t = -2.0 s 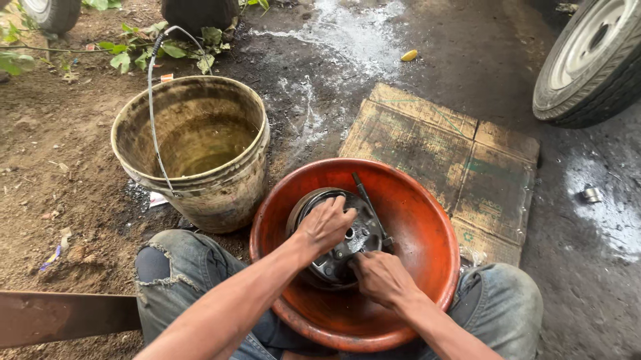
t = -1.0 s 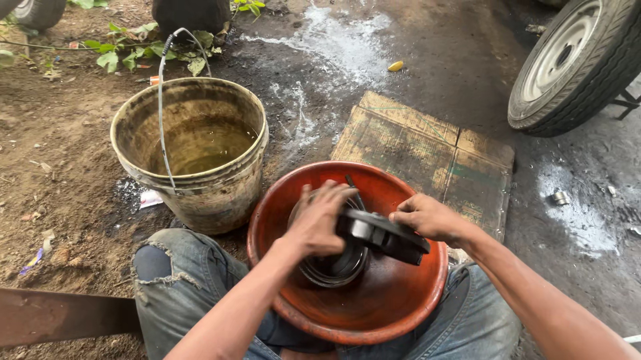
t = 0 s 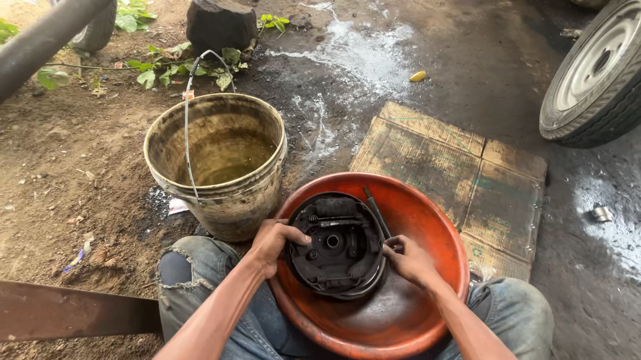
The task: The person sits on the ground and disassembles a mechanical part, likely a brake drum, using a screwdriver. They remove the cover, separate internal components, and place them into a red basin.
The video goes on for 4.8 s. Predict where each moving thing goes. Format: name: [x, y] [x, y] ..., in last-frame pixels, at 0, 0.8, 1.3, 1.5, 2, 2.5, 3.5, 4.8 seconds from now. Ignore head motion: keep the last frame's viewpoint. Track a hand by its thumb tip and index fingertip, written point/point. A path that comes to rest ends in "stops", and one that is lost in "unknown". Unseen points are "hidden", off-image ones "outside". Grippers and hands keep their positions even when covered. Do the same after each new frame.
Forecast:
black brake backing plate with shoes: [335, 242] [295, 232] [284, 219] [285, 223] [289, 220] [301, 246] [293, 233] [293, 233]
round metal brake drum: [343, 260] [339, 260] [326, 255] [330, 253] [361, 259] [381, 265] [379, 268] [355, 252]
left hand: [304, 239]/[311, 226] [284, 232]/[287, 230] [277, 222]/[280, 222] [278, 222]/[281, 222] [283, 225]/[285, 221] [299, 248]/[286, 243] [354, 285]/[344, 279] [326, 305]/[333, 274]
right hand: [382, 247]/[390, 243] [368, 267]/[394, 246] [364, 256]/[368, 250] [363, 249]/[365, 246] [398, 260]/[397, 248] [417, 271]/[417, 264] [413, 270]/[421, 255] [400, 255]/[400, 244]

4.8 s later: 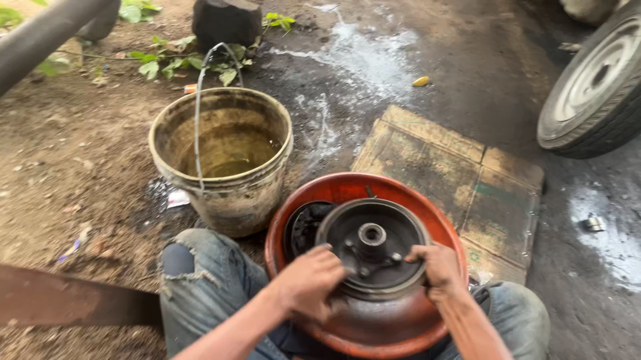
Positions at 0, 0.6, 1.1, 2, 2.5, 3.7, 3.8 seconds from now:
round metal brake drum: [373, 247] [361, 242] [365, 243] [364, 242] [363, 241] [366, 236] [363, 213]
left hand: [337, 299]/[345, 269] [338, 295]/[341, 278] [348, 301]/[342, 280] [352, 304]/[349, 276] [355, 299]/[357, 266] [332, 229]/[310, 225] [331, 211]/[315, 208]
right hand: [409, 254]/[410, 244] [394, 235]/[390, 237] [422, 222]/[395, 233] [416, 221]/[396, 235] [416, 223]/[395, 235] [394, 242]/[394, 238] [394, 217]/[395, 215]

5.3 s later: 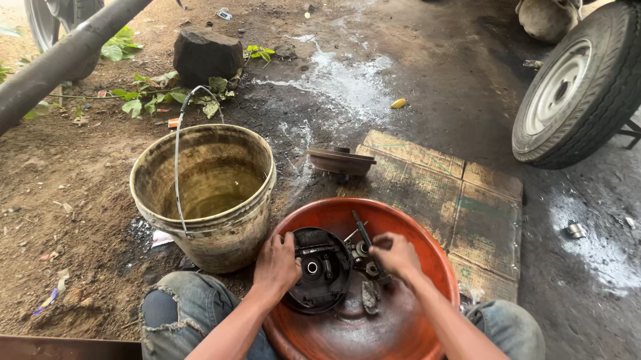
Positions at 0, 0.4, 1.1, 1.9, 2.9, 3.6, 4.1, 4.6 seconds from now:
black brake backing plate with shoes: [314, 269] [307, 252] [294, 261] [284, 247] [286, 256] [291, 258] [300, 270] [314, 281]
round metal brake drum: [340, 161] [336, 159] [331, 163] [331, 160] [306, 174] stops
right hand: [370, 250]/[374, 241] [331, 174]/[336, 147] [347, 197]/[340, 176] [318, 172]/[320, 174] [313, 181]/[314, 182] [344, 183]/[328, 174] [339, 230]/[338, 211] [370, 294]/[374, 285]

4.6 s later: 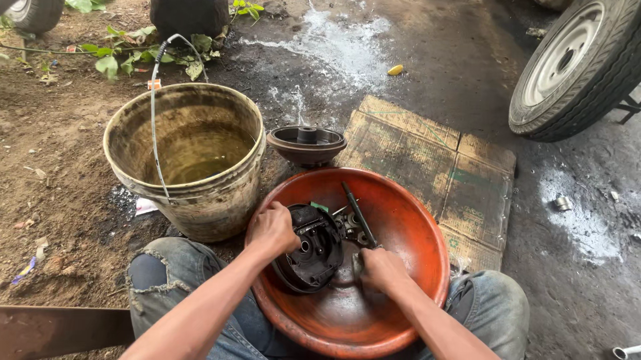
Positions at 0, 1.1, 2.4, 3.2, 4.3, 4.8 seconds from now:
black brake backing plate with shoes: [306, 248] [288, 247] [293, 253] [292, 247] [298, 223] [297, 224]
green-handled screwdriver: [343, 210] [343, 210] [364, 212] [362, 258] [329, 268] [322, 271]
long dark axle bolt: [361, 217] [361, 217] [357, 198] [341, 234] stops
left hand: [294, 241]/[268, 205] [283, 238]/[263, 211] [286, 253]/[264, 215] [292, 235]/[268, 206] [295, 234]/[265, 195] [295, 242]/[259, 201]
right hand: [359, 265]/[363, 256] [353, 265]/[366, 263] [332, 226]/[341, 226] [368, 268]/[365, 252] [333, 276]/[333, 261] [327, 274]/[326, 264]

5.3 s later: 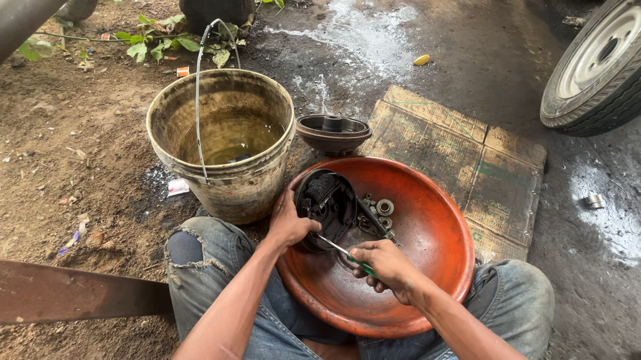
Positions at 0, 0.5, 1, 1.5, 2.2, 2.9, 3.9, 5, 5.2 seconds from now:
green-handled screwdriver: [351, 257] [338, 258] [327, 264] [336, 257] [344, 255] [346, 251] [331, 247] [340, 261] [338, 260]
right hand: [355, 253]/[347, 257] [343, 257]/[334, 256] [329, 260]/[328, 258] [334, 256]/[337, 250] [348, 252]/[341, 258] [348, 245]/[345, 254] [343, 269]/[335, 247] [345, 254]/[334, 261] [347, 252]/[335, 257]

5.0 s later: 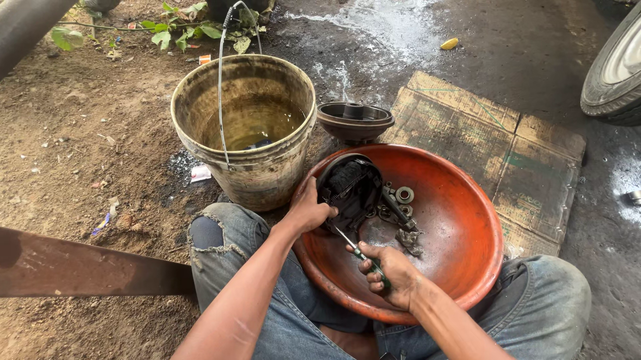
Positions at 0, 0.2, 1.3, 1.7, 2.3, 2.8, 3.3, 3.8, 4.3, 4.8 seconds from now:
green-handled screwdriver: [358, 251] [356, 250] [354, 248] [356, 246] [354, 240] [375, 220] [338, 222] [376, 215] [393, 216] [364, 216]
left hand: [337, 212]/[308, 176] [336, 211]/[306, 177] [333, 213]/[306, 174] [332, 214]/[306, 174] [329, 212]/[311, 167] [332, 214]/[308, 176] [336, 213]/[300, 177] [334, 216]/[312, 169] [335, 215]/[306, 177] [345, 214]/[319, 189]
right hand: [363, 244]/[352, 250] [365, 243]/[353, 246] [362, 243]/[348, 244] [362, 240]/[349, 244] [354, 244]/[351, 237] [365, 246]/[372, 220] [336, 233]/[340, 222] [361, 228]/[367, 222] [379, 232]/[381, 222] [347, 232]/[353, 225]

